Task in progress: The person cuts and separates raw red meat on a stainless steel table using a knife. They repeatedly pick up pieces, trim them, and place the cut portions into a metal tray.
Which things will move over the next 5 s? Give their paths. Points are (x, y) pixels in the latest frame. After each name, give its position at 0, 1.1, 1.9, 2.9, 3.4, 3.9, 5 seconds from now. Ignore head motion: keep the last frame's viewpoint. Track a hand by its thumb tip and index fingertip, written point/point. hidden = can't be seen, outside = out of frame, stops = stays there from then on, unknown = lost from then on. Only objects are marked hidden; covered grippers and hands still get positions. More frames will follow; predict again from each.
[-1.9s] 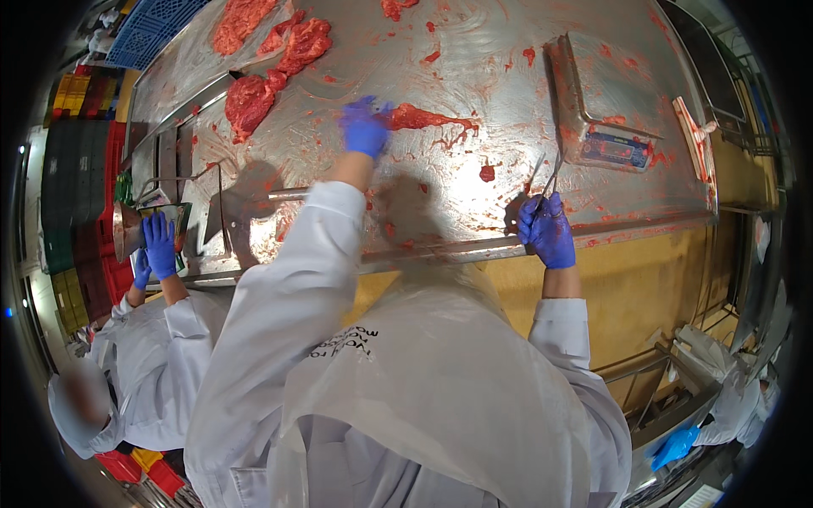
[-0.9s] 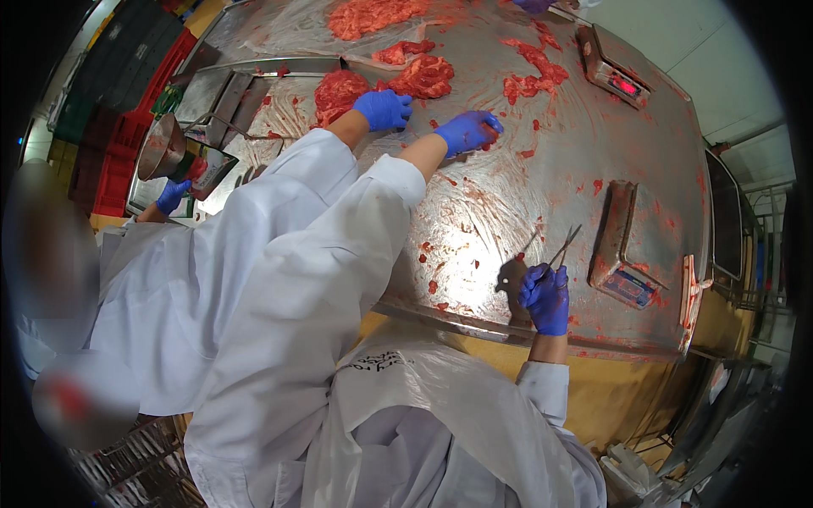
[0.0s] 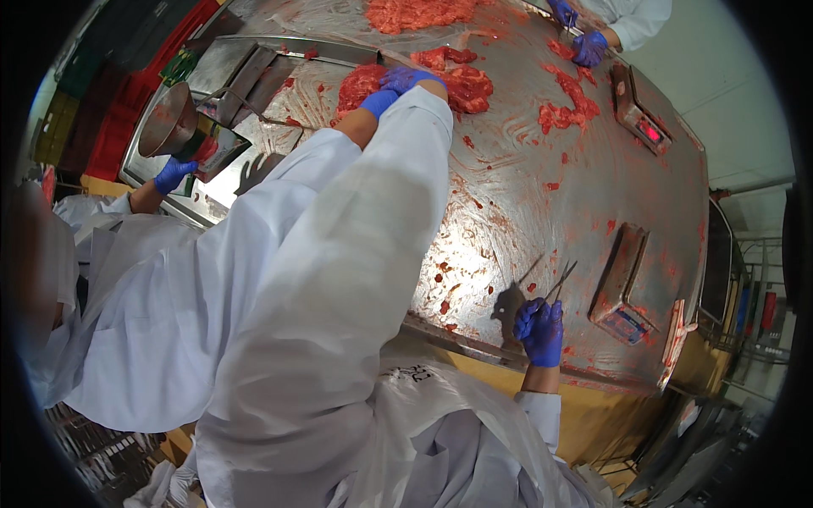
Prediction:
metal scissors: (556, 287) (550, 294) (545, 237) (541, 219) stops
steel bench scraper: (370, 233) (370, 233) (370, 233) (475, 187) (470, 135) (479, 215) (368, 204)
dark red meat slab: (362, 86) (402, 116) (436, 197) (436, 197) (436, 197) (456, 203) hidden
left hand: (417, 93)/(411, 78) (461, 184)/(456, 158) (417, 114)/(421, 99) (349, 178)/(334, 151) (401, 177)/(400, 152) (460, 222)/(436, 166) (362, 211)/(353, 199)
right hand: (561, 303)/(536, 311) (557, 309)/(531, 316) (534, 244)/(541, 247) (482, 185)/(491, 173) (465, 136)/(473, 126) (482, 199)/(487, 196) (388, 184)/(401, 171)

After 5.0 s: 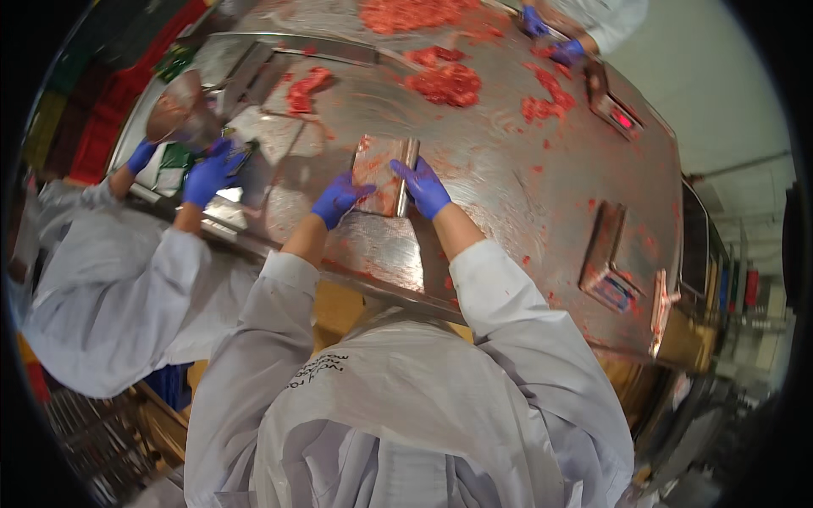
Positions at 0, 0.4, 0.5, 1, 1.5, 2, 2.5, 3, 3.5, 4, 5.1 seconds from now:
steel bench scraper: (385, 175) (457, 198) (459, 199) (444, 204) (446, 208) (445, 203) (507, 78) (506, 92) (491, 166) outside (517, 189)
large marbled meat clump: (445, 85) (445, 85) (445, 85) (445, 85) (445, 85) (445, 85) (463, 84) (438, 137) (441, 158) (298, 12) (397, 168)
left hand: (373, 186)/(361, 177) (430, 206)/(418, 190) (434, 209)/(422, 190) (431, 212)/(426, 202) (445, 214)/(443, 205) (455, 221)/(452, 201) (451, 107)/(437, 82) (425, 93)/(420, 82) (437, 143)/(432, 122) outside (371, 148)/(372, 134)
right hand: (400, 161)/(409, 153) (533, 214)/(541, 208) (531, 208)/(537, 202) (526, 218)/(526, 213) (533, 228)/(538, 233) (513, 214)/(514, 216) (518, 104)/(524, 100) (517, 115)/(523, 106) (489, 181)/(496, 175) (327, 18)/(338, 3) (526, 202)/(534, 196)

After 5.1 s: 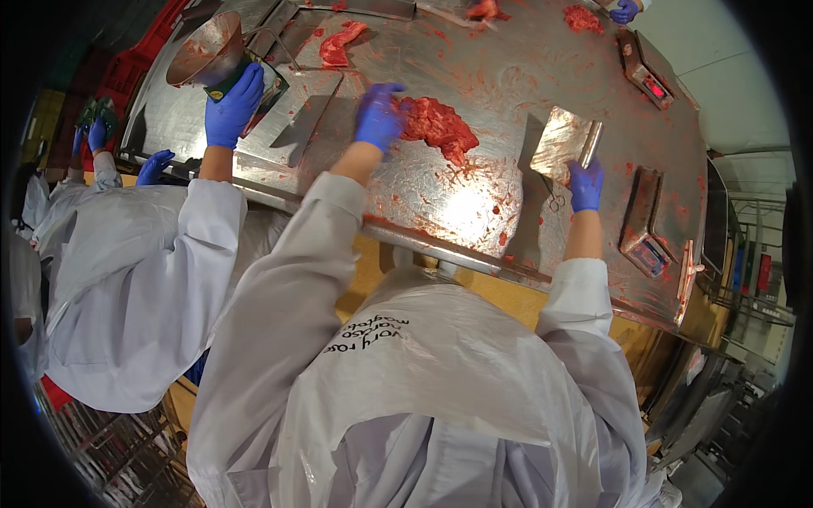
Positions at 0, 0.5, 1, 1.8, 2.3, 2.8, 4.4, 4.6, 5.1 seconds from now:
steel bench scraper: (565, 146) (545, 150) (540, 154) (528, 169) outside outside (466, 162) (458, 163) (455, 159)
large marbled meat clump: (436, 127) (437, 139) (449, 144) (433, 167) (295, 17) hidden hidden hidden hidden
small red meat piece: hidden hidden (507, 14) (495, 76) (495, 76) (495, 76) (495, 76) (495, 76) (497, 87)
left hand: (407, 109)/(407, 94) (399, 110)/(395, 98) (494, 21)/(498, 7) (415, 137)/(408, 108) outside (289, 39)/(279, 17) (401, 147)/(389, 113) (390, 155)/(388, 115) (382, 168)/(377, 115)
right hand: (569, 159)/(575, 153) (551, 164)/(558, 158) (541, 164)/(545, 157) (524, 173)/(530, 162) (328, 24)/outside (360, 11)/outside (490, 168)/(511, 143) (478, 171)/(504, 152) (490, 65)/(505, 54)

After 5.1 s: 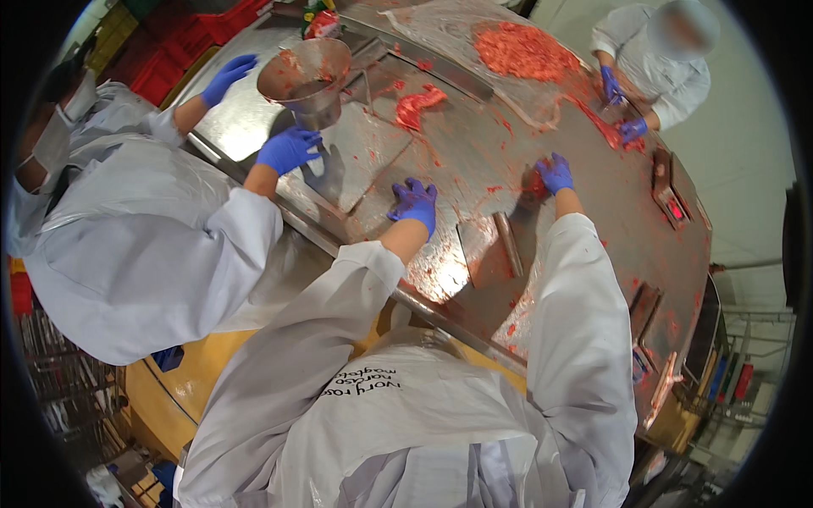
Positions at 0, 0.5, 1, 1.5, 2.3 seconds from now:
small red meat piece: (536, 185) (519, 229) (527, 232) (667, 156) hidden
curved fatty meat strip: (418, 105) (418, 105) (418, 105) (418, 105) (450, 115)
left hand: (417, 236)/(425, 185) (417, 236)/(421, 188) (418, 240)/(426, 186) (421, 242)/(419, 186) (449, 136)/(447, 125)
right hand: (536, 163)/(551, 155) (523, 234)/(521, 228) (522, 233)/(522, 233) (670, 174)/(668, 160) (544, 291)/(557, 276)

